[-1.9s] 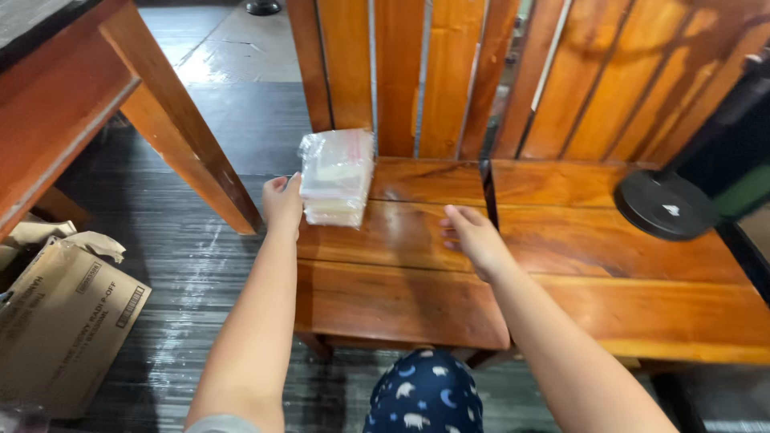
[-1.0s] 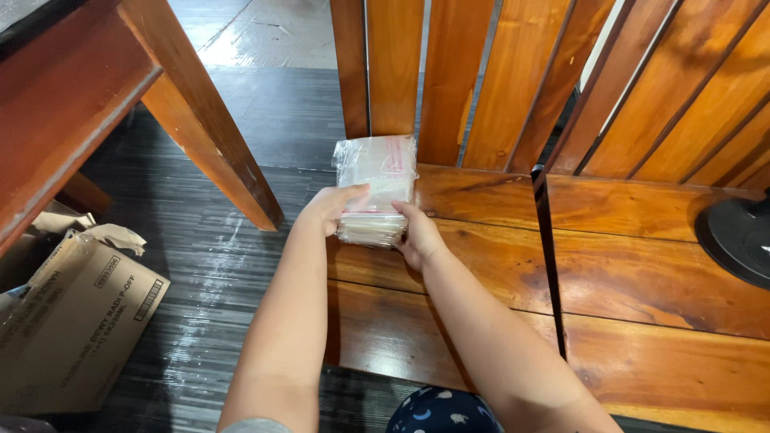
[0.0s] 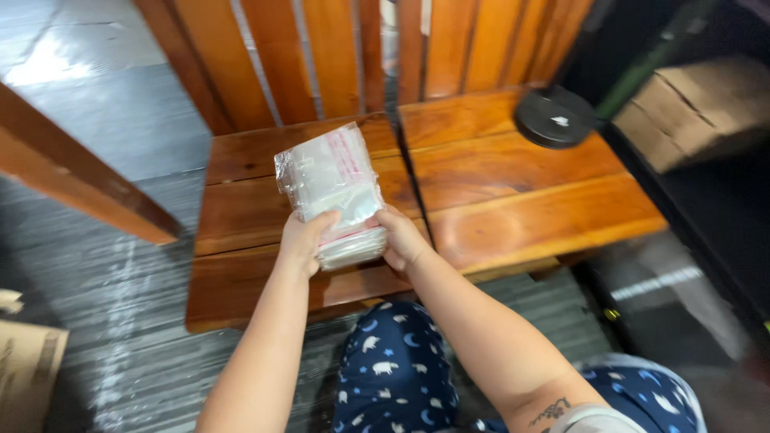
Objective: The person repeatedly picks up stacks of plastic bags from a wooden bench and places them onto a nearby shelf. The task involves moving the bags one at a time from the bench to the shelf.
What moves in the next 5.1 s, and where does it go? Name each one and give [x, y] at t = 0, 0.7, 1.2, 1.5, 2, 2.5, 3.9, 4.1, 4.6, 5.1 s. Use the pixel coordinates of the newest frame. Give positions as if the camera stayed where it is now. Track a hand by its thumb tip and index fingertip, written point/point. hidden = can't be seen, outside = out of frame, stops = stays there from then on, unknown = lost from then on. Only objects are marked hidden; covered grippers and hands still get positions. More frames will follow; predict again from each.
stack of clear plastic bag packs: [332, 195] [515, 201] [528, 199] [518, 199] [525, 201] [521, 199] [539, 197] stops
small pack of clear bags: [326, 168] [518, 174] [532, 174] [520, 173] [531, 178] [524, 177] [524, 169] [551, 170] [583, 205] [588, 208]
left hand: [350, 210]/[325, 204] [536, 220]/[502, 208] [540, 216]/[499, 208] [528, 217]/[486, 206] [529, 216]/[484, 181] [518, 212]/[485, 190] [527, 214]/[509, 187] [537, 216]/[530, 190] [548, 222]/[540, 202] [549, 224]/[541, 204]
right hand: [365, 220]/[369, 203] [542, 236]/[541, 224] [547, 225]/[544, 216] [542, 218]/[552, 213] [556, 215]/[553, 206] [554, 225]/[547, 222] [549, 180]/[556, 178] [569, 193]/[580, 189] [608, 227]/[621, 219] [604, 231]/[625, 221]

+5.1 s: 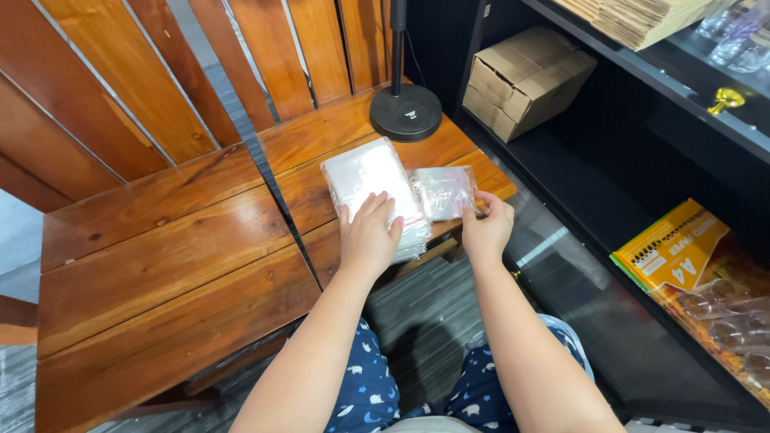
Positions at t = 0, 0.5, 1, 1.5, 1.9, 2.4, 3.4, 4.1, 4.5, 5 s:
stack of clear plastic bag packs: [374, 197] [370, 202] [349, 204] [337, 200] [344, 197] [347, 198] stops
wide clear bag pack with label: [371, 180] [368, 193] [350, 194] [339, 193] [345, 190] [347, 191] [354, 185] [407, 172] [499, 161] [581, 176]
left hand: [400, 219]/[392, 201] [380, 226]/[336, 217] [331, 217]/[294, 214] [322, 223]/[275, 223] [322, 211]/[284, 198] [320, 226]/[297, 216] [310, 216]/[297, 204] [361, 194]/[351, 180] [446, 169]/[440, 153] [537, 170]/[530, 153]
right hand: [462, 209]/[476, 195] [411, 214]/[414, 218] [359, 245]/[361, 238] [385, 225]/[395, 212] [409, 186]/[413, 184] [406, 191]/[410, 190] [411, 197]/[417, 192] [464, 189]/[468, 182] [554, 196]/[560, 189] [618, 222]/[627, 219]

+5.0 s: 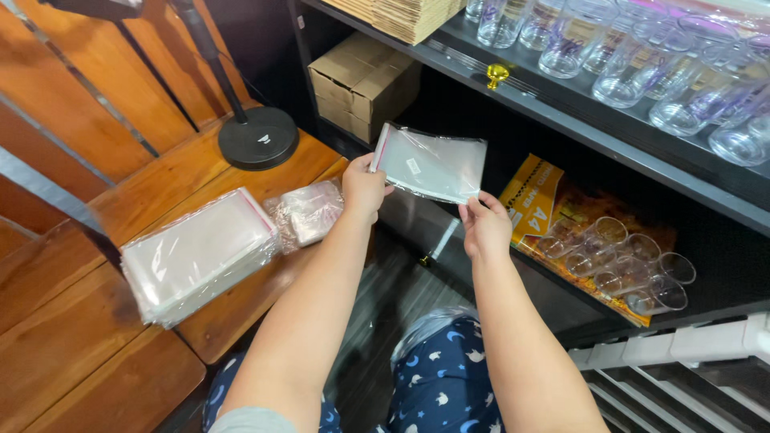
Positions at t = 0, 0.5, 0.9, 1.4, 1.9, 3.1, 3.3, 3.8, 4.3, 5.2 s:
wide clear bag pack with label: [430, 165] [448, 182] [448, 180] [446, 177] [449, 176] stops
left hand: [383, 173]/[375, 157] [405, 176]/[402, 165] [408, 179]/[393, 168] [430, 199]/[413, 171] [438, 206]/[416, 173] [403, 227]/[395, 195] [307, 234]/[302, 217] [148, 293]/[133, 290] [158, 301]/[136, 297] [144, 295]/[142, 296]
right hand: [473, 199]/[480, 194] [480, 213]/[489, 203] [470, 215]/[473, 207] [462, 223]/[472, 207] [457, 228]/[474, 210] [412, 221]/[431, 197] [367, 221]/[375, 208] [278, 231]/[285, 217] [273, 229]/[283, 222] [276, 239]/[283, 232]

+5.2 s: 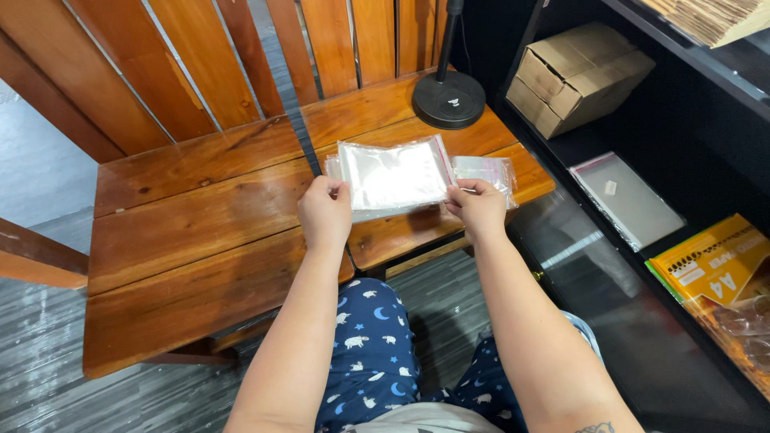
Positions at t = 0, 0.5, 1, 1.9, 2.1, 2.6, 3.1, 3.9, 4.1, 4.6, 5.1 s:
wide clear bag pack with pink strip: [393, 174] [395, 179] [408, 173] [556, 173] [590, 179] [630, 188] [631, 195] [635, 192] [638, 193] [635, 194] [633, 200]
left hand: [345, 188]/[342, 188] [355, 204]/[338, 187] [363, 196]/[347, 176] [507, 168]/[500, 151] [546, 169]/[530, 152] [587, 164]/[574, 156] [581, 169]/[572, 157] [575, 172]/[575, 160] [577, 175]/[578, 166] [571, 181]/[569, 175] [575, 184]/[567, 168]
right hand: [450, 188]/[455, 185] [455, 196]/[459, 190] [466, 197]/[469, 190] [595, 222]/[600, 218] [620, 232]/[625, 231] [645, 242]/[650, 241] [651, 237]/[659, 238] [644, 243]/[651, 238] [644, 243]/[655, 239] [622, 244]/[646, 241] [610, 224]/[621, 218]

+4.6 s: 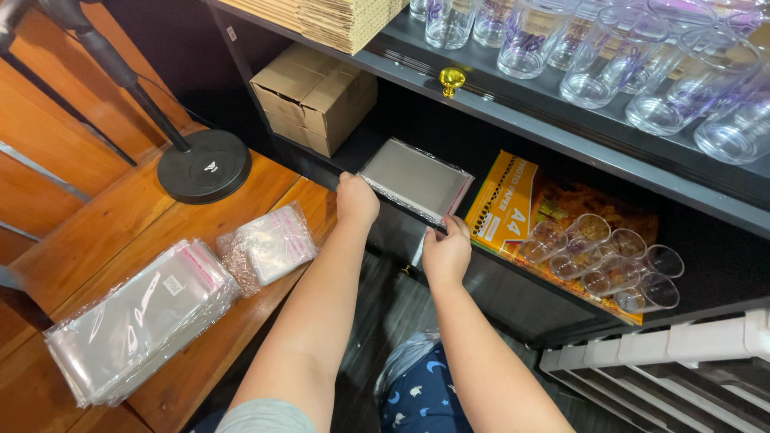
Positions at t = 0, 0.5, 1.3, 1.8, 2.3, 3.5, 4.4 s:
left hand: [359, 195]/[356, 188] [346, 211]/[334, 196] [69, 384]/[48, 383] [95, 382]/[59, 387] [103, 387]/[67, 385] [79, 394]/[65, 385] [66, 383]/[53, 370]
right hand: [428, 232]/[445, 217] [402, 226]/[409, 215] [239, 278]/[238, 271] [203, 294]/[226, 263] [207, 303]/[228, 275] [205, 304]/[216, 289] [220, 292]/[227, 279]

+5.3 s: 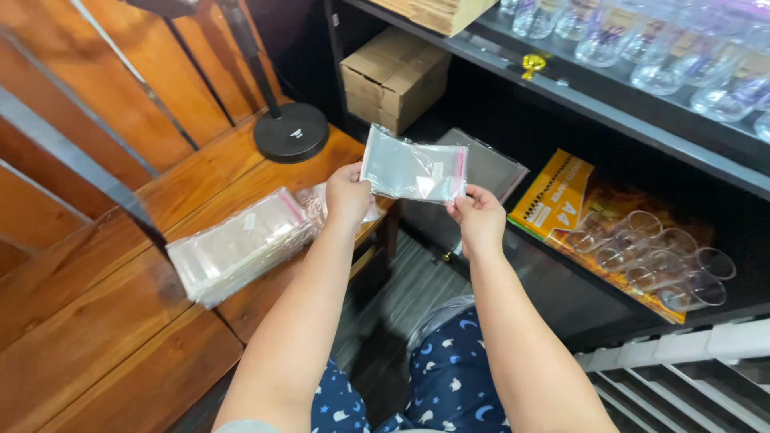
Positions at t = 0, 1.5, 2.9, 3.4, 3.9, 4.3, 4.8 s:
narrow clear bag pack with label: [414, 170] [476, 165] [478, 165] [478, 164] [475, 171] stops
left hand: [370, 186]/[368, 167] [431, 155]/[428, 151] [451, 196]/[449, 170] [448, 198]/[449, 169] [395, 216]/[387, 197] [228, 260]/[219, 257] [206, 276]/[181, 278]
right hand: [459, 196]/[464, 187] [497, 199]/[499, 193] [484, 207]/[490, 198] [480, 210]/[488, 198] [435, 197]/[432, 191] [351, 216]/[349, 208] [302, 221]/[313, 212]

